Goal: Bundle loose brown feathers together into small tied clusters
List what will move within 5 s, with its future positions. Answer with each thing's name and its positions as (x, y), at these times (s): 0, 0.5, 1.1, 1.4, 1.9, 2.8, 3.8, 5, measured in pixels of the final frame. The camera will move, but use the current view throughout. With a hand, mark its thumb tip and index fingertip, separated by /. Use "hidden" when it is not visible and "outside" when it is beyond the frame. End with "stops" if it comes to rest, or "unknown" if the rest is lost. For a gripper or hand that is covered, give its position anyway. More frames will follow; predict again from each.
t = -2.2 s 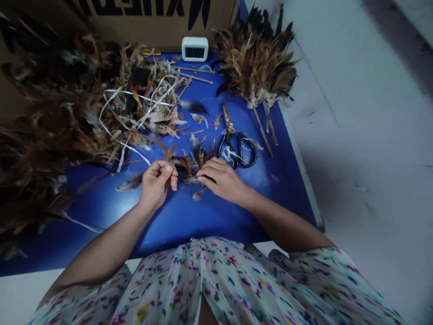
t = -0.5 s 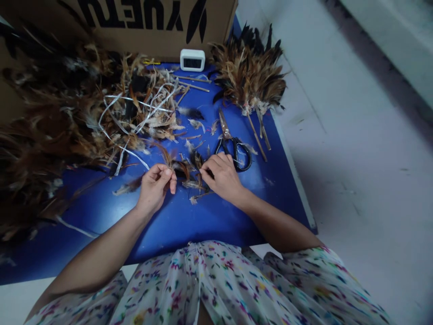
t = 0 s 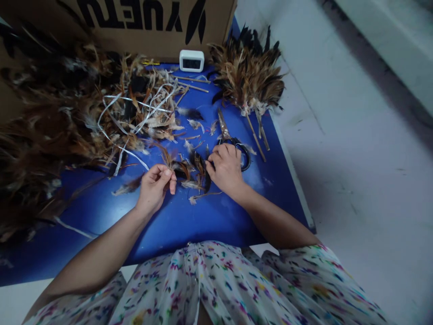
small brown feather bundle: (167, 161) (167, 160) (167, 160) (167, 161) (170, 162) (184, 169) (184, 167) (194, 191)
white string: (135, 156) (134, 156) (131, 157) (130, 160) (128, 163) (140, 165) stops
brown feather: (199, 164) (199, 164) (199, 161) (199, 161) (196, 168) (189, 171) hidden hidden
left hand: (174, 171)/(170, 176) (174, 171)/(169, 175) (174, 171)/(170, 176) (173, 173)/(169, 176) (175, 176)/(171, 178) (184, 181)/(179, 183) (184, 180)/(179, 183) (186, 184)/(183, 189)
right hand: (207, 162)/(208, 163) (205, 158)/(202, 158) (200, 156)/(202, 161) (200, 156)/(206, 159) (200, 165)/(204, 161) (186, 185)/(189, 182) (182, 191)/(178, 191) (188, 180)/(189, 183)

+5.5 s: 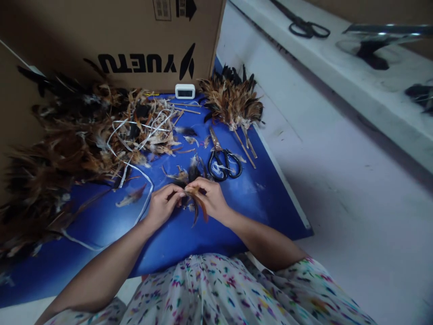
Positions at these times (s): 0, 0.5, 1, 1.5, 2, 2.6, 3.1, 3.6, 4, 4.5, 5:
small brown feather bundle: (194, 197) (195, 197) (196, 194) (196, 197) (195, 197) (161, 168) (156, 166) (158, 166) (160, 167) (163, 167) (171, 169)
white string: (146, 176) (147, 177) (147, 176) (148, 176) (147, 177) (137, 170) (130, 172) (130, 174) (133, 173) (136, 171) (137, 172)
slender reddish-brown feather: hidden hidden hidden hidden hidden hidden (174, 175) (180, 163) (185, 170) (189, 165) (177, 173)
left hand: (184, 192)/(183, 197) (184, 192)/(184, 197) (182, 190)/(183, 194) (184, 192)/(183, 195) (185, 193)/(185, 196) (167, 177)/(163, 180) (162, 175)/(158, 179) (164, 177)/(161, 180) (166, 178)/(163, 180) (168, 177)/(166, 182) (172, 179)/(170, 183)
right hand: (186, 189)/(187, 192) (187, 189)/(187, 192) (191, 187)/(189, 190) (187, 188)/(189, 192) (186, 188)/(188, 192) (190, 180)/(186, 181) (172, 174)/(172, 176) (182, 163)/(186, 163) (186, 167)/(189, 163) (186, 164)/(187, 161) (182, 177)/(175, 179)

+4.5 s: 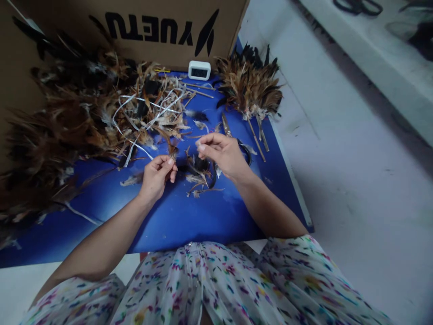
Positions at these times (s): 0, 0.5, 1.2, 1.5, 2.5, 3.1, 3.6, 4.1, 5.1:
small brown feather bundle: (171, 149) (179, 152) (184, 159) (184, 159) (185, 162) (171, 151) (171, 151) (172, 151) (172, 157)
slender reddish-brown feather: (200, 149) (186, 157) hidden hidden hidden hidden hidden hidden hidden
long reddish-brown feather: hidden hidden hidden hidden hidden hidden hidden (193, 175) (205, 131)
left hand: (177, 160)/(173, 165) (179, 163)/(176, 167) (180, 164)/(178, 169) (180, 165)/(179, 169) (183, 168)/(183, 171) (177, 160)/(172, 163) (177, 160)/(173, 163) (177, 161)/(173, 163) (180, 164)/(175, 167)
right hand: (197, 147)/(198, 145) (190, 161)/(182, 162) (188, 163)/(181, 163) (188, 163)/(181, 164) (185, 165)/(181, 165) (194, 171)/(197, 171) (198, 174)/(200, 174) (201, 173)/(201, 176) (194, 151)/(200, 151)

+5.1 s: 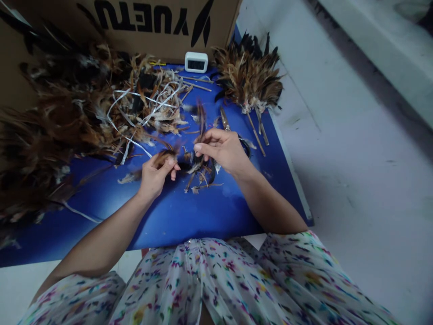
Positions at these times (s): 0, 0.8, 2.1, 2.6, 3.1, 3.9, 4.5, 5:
small brown feather bundle: (169, 153) (184, 168) (186, 172) (187, 172) (179, 171) (166, 150) (168, 149) (169, 152)
long reddish-brown feather: (202, 125) (196, 137) (192, 144) (191, 144) (199, 141) hidden hidden hidden
dark feather with pale fluff: hidden hidden hidden hidden hidden (194, 168) (196, 160) (198, 155)
left hand: (177, 160)/(173, 164) (183, 170)/(182, 171) unknown
right hand: (191, 146)/(197, 146) (185, 163)/(183, 161) (184, 165)/(184, 167) (185, 164)/(185, 166) (181, 164)/(182, 164) (201, 164)/(196, 165) (199, 158)/(200, 161) (202, 153)/(205, 147)

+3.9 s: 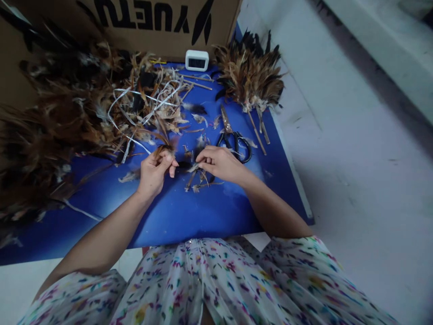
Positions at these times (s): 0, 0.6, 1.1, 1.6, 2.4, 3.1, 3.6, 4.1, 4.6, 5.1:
small brown feather bundle: (166, 149) (169, 148) (170, 151) (173, 150) (186, 160) (186, 160) (186, 158) (165, 143) stops
dark feather with pale fluff: (194, 167) (196, 159) (199, 153) (199, 157) (192, 174) (192, 174) hidden hidden hidden hidden
left hand: (176, 157)/(170, 161) (177, 157)/(172, 160) (178, 158)/(172, 161) (180, 159)/(174, 163) (189, 172)/(184, 177) (189, 173)/(186, 179) (189, 171)/(184, 176) (172, 155)/(167, 160) stops
right hand: (201, 163)/(197, 163) (200, 157)/(200, 160) (202, 152)/(206, 146) (198, 155)/(199, 150) (191, 169)/(190, 167) (189, 172)/(190, 170) (191, 167)/(192, 164) (202, 164)/(200, 164) (199, 166)/(194, 169) (206, 178)/(209, 180)

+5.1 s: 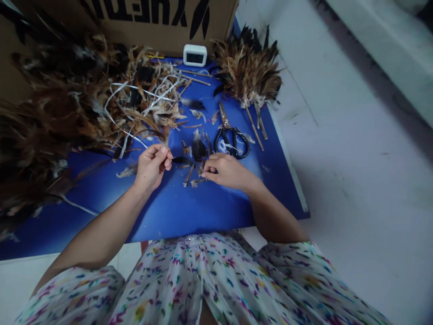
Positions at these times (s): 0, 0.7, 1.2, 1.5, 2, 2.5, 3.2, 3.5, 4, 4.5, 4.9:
small brown feather bundle: (163, 137) (168, 139) (179, 153) (178, 151) (182, 151) (182, 150) (181, 149) (182, 150) (188, 154) (199, 182) (209, 207)
white string: (137, 140) (136, 144) (136, 151) (137, 149) (142, 148) (142, 147) (144, 147) (145, 146) (147, 148) (144, 158) (135, 187)
small dark feather: (202, 169) (201, 167) (191, 161) (192, 157) (200, 154) (215, 146) (218, 148) hidden hidden hidden hidden
left hand: (171, 149)/(166, 154) (176, 152)/(170, 158) (185, 166)/(180, 168) (184, 163)/(180, 166) (185, 162)/(180, 166) (186, 162)/(180, 164) (187, 161)/(180, 163) (188, 162)/(181, 164) (190, 164)/(185, 169) (196, 190)/(200, 187) (202, 213)/(200, 211)
right hand: (205, 173)/(207, 175) (205, 169)/(208, 170) (190, 157)/(194, 148) (192, 153)/(200, 147) (198, 149)/(202, 146) (216, 136)/(220, 135) (224, 144)/(220, 141) (210, 160)/(216, 160) (212, 155)/(210, 155) (189, 152)/(183, 151) (137, 174)/(133, 168)

